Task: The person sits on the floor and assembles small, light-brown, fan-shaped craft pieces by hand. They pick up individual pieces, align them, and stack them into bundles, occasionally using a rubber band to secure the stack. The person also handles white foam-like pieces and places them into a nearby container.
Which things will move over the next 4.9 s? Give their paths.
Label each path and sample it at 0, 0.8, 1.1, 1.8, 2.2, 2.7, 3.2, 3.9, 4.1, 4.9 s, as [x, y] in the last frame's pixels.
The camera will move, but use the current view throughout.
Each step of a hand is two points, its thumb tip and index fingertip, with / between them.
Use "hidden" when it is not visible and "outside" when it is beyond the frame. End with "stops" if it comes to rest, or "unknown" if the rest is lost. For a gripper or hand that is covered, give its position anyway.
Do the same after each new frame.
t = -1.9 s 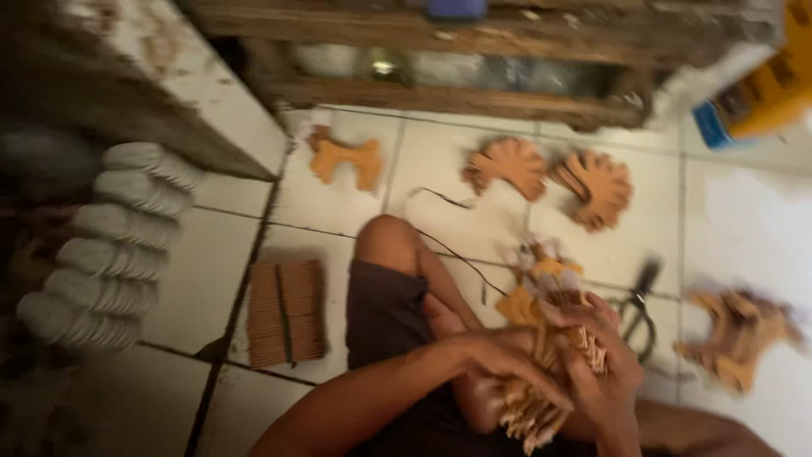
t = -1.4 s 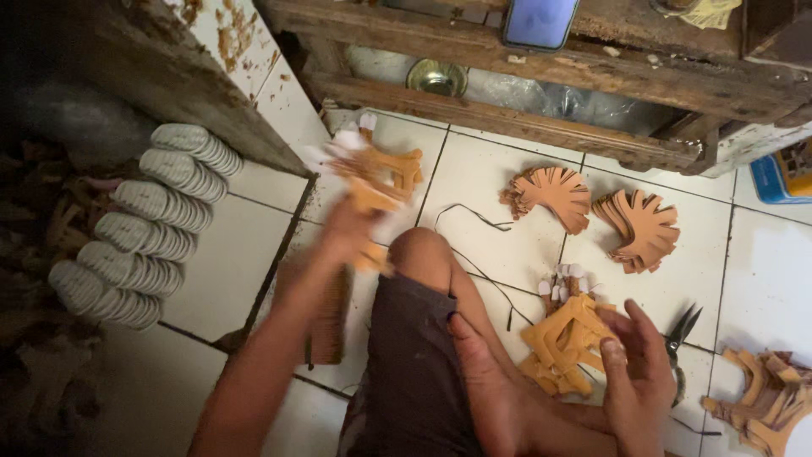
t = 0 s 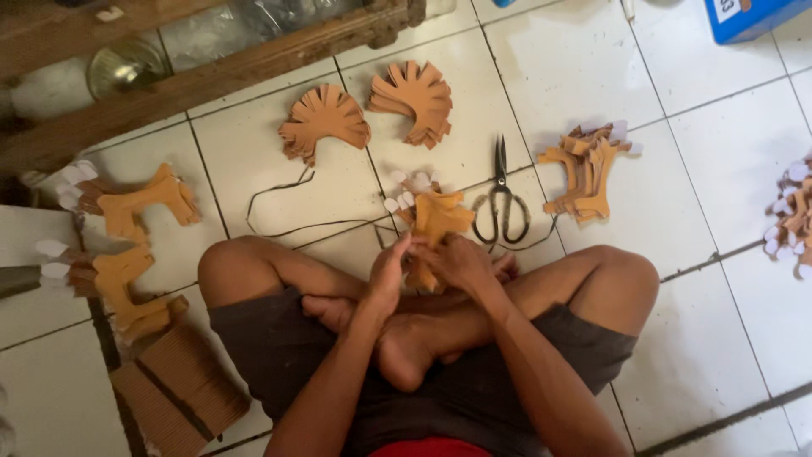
bundle of tan cutouts with white tabs: [431, 226] [421, 226] [423, 238] [345, 203] [366, 217] [388, 222] [448, 235] [427, 217] [437, 214] [409, 204]
small stack of tan cutouts with white tabs: [585, 171] [585, 171] [585, 171] [585, 171] [580, 163] [572, 170] [494, 154] [455, 208] [462, 218] [436, 195]
left hand: [404, 238]/[416, 240] [443, 248]/[449, 239] [438, 248]/[444, 236] [365, 218]/[370, 208] [375, 229]/[383, 220] [399, 233]/[404, 224] [463, 233]/[458, 226] [433, 219]/[423, 194] [441, 220]/[431, 194] [422, 222]/[420, 202]
right hand: [416, 252]/[447, 259] [420, 266]/[426, 244] [420, 279]/[417, 246] [528, 210]/[527, 200] [552, 181]/[581, 185] [554, 191]/[571, 184] [507, 186]/[521, 178] [445, 258]/[459, 177] [451, 258]/[463, 168] [427, 239]/[458, 155]

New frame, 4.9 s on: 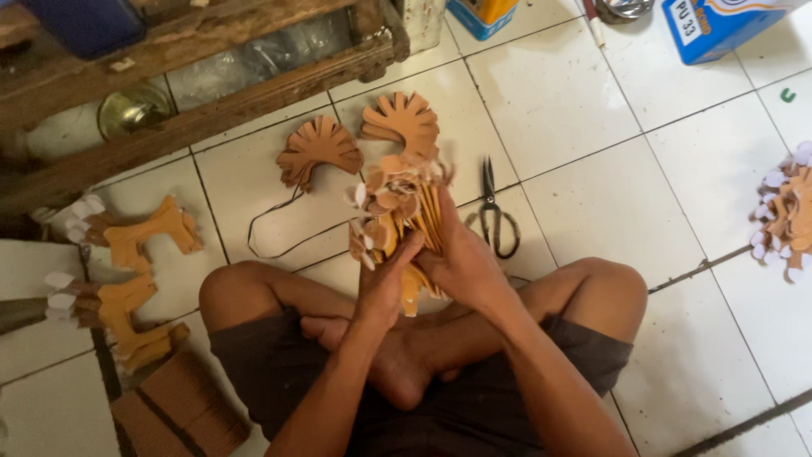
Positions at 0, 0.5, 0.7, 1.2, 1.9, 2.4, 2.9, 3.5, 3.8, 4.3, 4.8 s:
bundle of tan cutouts with white tabs: [400, 222] [355, 248] [361, 249] [301, 257] [382, 252] [402, 234] [411, 228] [415, 227] stops
thin black tying string: [279, 254] [279, 254] [279, 254] [400, 231] [282, 252] [274, 236] [280, 235] [284, 229] [277, 234] [308, 241] [314, 242]
left hand: [415, 240]/[413, 221] [392, 272]/[398, 253] [388, 280]/[396, 272] [324, 274]/[341, 272] [389, 269]/[376, 248] [407, 249]/[378, 225] [412, 246]/[395, 223] [388, 272]/[381, 264] [397, 253]/[396, 260] [398, 242]/[393, 248] [403, 242]/[406, 236]
right hand: [420, 256]/[445, 175] [385, 298]/[397, 214] [374, 295]/[383, 215] [418, 253]/[426, 244] [405, 262]/[404, 263] [431, 264]/[426, 270] [418, 247]/[413, 246] [401, 261]/[399, 263] [402, 273]/[398, 274] [413, 268]/[407, 256] [421, 257]/[412, 238]

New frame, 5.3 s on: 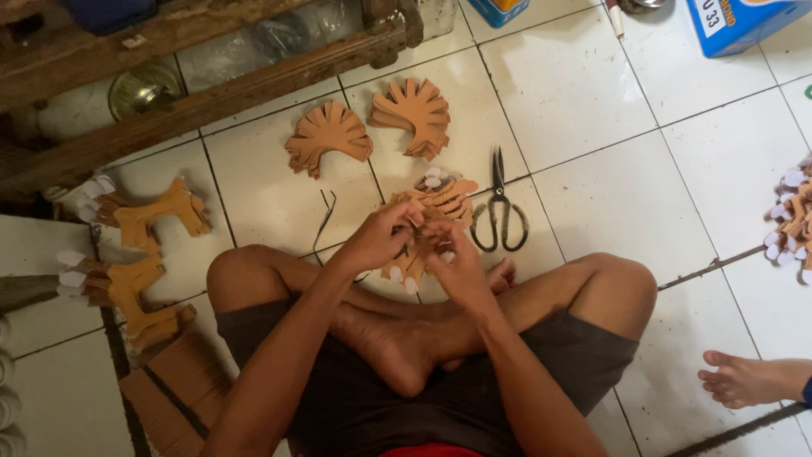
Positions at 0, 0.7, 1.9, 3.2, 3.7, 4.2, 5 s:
bundle of tan cutouts with white tabs: [426, 218] [424, 221] [461, 224] [444, 220] [432, 221] stops
thin black tying string: [320, 228] [299, 226] [354, 242] hidden hidden [326, 242] [332, 247]
left hand: [410, 233]/[419, 224] [409, 225]/[408, 225] [454, 231]/[448, 225] [431, 230]/[431, 226] [421, 213]/[421, 223] [418, 225]/[417, 231] [418, 219]/[421, 212]
right hand: [425, 248]/[427, 231] [446, 256]/[438, 258] [422, 138]/[421, 159] [446, 210]/[437, 218] [426, 238]/[424, 228] [430, 235]/[424, 212] [433, 226]/[432, 212]

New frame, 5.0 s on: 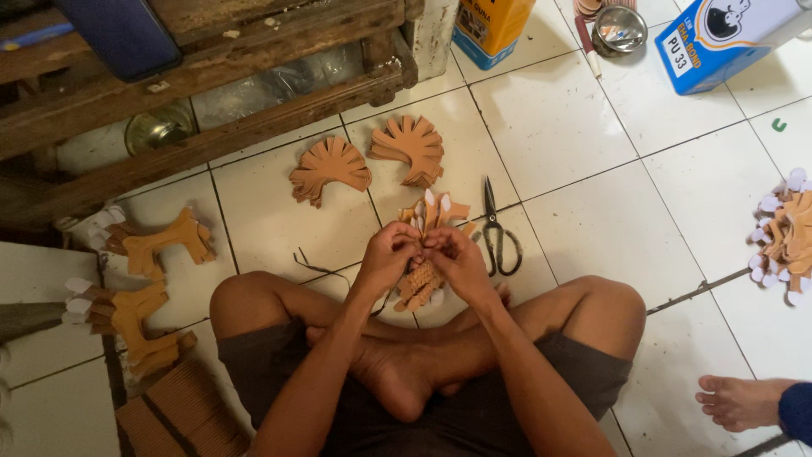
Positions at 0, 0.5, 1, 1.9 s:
bundle of tan cutouts with white tabs: [425, 251] [427, 249] [423, 246] outside
left hand: [415, 246]/[418, 238] [417, 245]/[417, 238] [408, 250]/[407, 241] outside
right hand: [429, 252]/[428, 239] [434, 250]/[432, 235] [443, 243]/[448, 233] [335, 232]/[335, 230]

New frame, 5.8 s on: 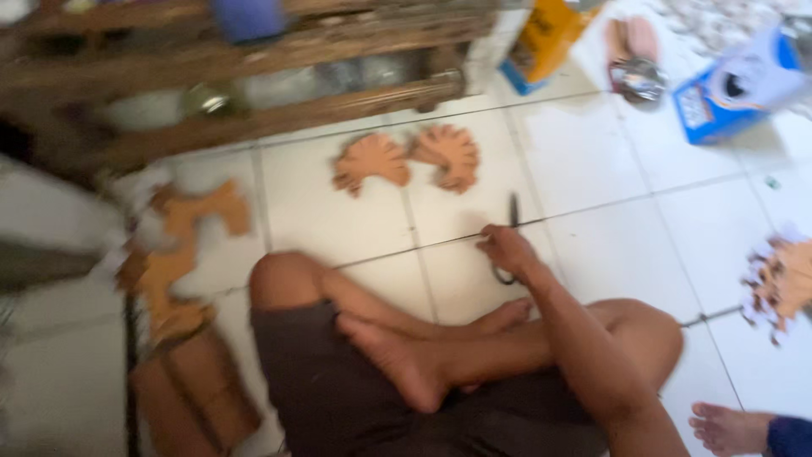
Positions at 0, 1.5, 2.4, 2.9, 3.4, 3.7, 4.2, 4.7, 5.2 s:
large tan cutout bundle with black band: [782, 287] outside [450, 230] [463, 231] [468, 267] [470, 243] [471, 243] [476, 246] [479, 245]
left hand: [102, 369]/[69, 368] [476, 283]/[471, 251] [391, 246]/[404, 246] [429, 228]/[409, 233] [432, 288]/[427, 250] [413, 283]/[435, 266] [434, 276]/[428, 258] [452, 281]/[446, 263] [459, 278]/[452, 270]
right hand: [476, 243]/[480, 233] [770, 271]/[764, 278] [455, 276]/[459, 265] [455, 263]/[462, 243] [474, 271]/[458, 262] [481, 253]/[464, 258] [472, 271]/[479, 263] [467, 276]/[469, 284] [466, 273]/[468, 282]

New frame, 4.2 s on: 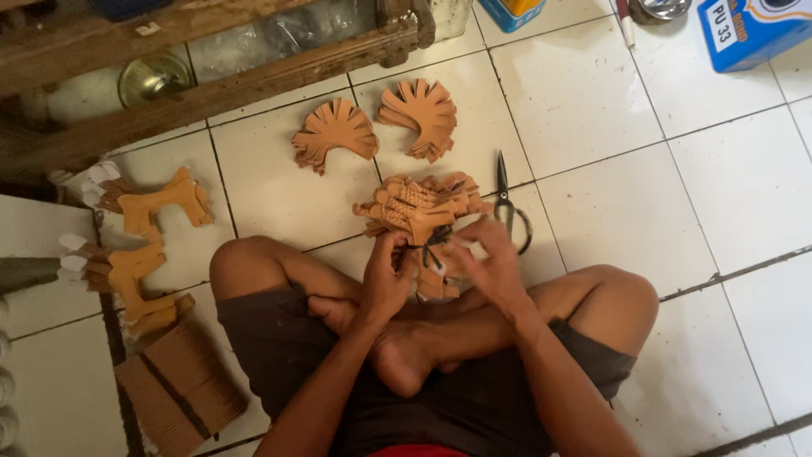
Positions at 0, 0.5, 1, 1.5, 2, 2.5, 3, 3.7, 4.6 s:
large tan cutout bundle with black band: [425, 228] [433, 229] [434, 228] [433, 231] [433, 230] [435, 232] [434, 232] [440, 232] [440, 236]
left hand: [412, 253]/[405, 234] [430, 258]/[421, 239] [437, 255]/[430, 247] [429, 262]/[427, 254] [432, 260]/[428, 256] [433, 256]/[427, 251] [435, 256]/[429, 253] [450, 260]/[459, 243] [443, 261]/[439, 250]
right hand: [449, 247]/[458, 237] [448, 250]/[451, 259] [448, 247]/[450, 256] [451, 247]/[454, 250] [452, 237]/[449, 241] [456, 238]/[455, 247] [451, 250]/[454, 248] [447, 284]/[454, 288] [456, 260]/[454, 247]

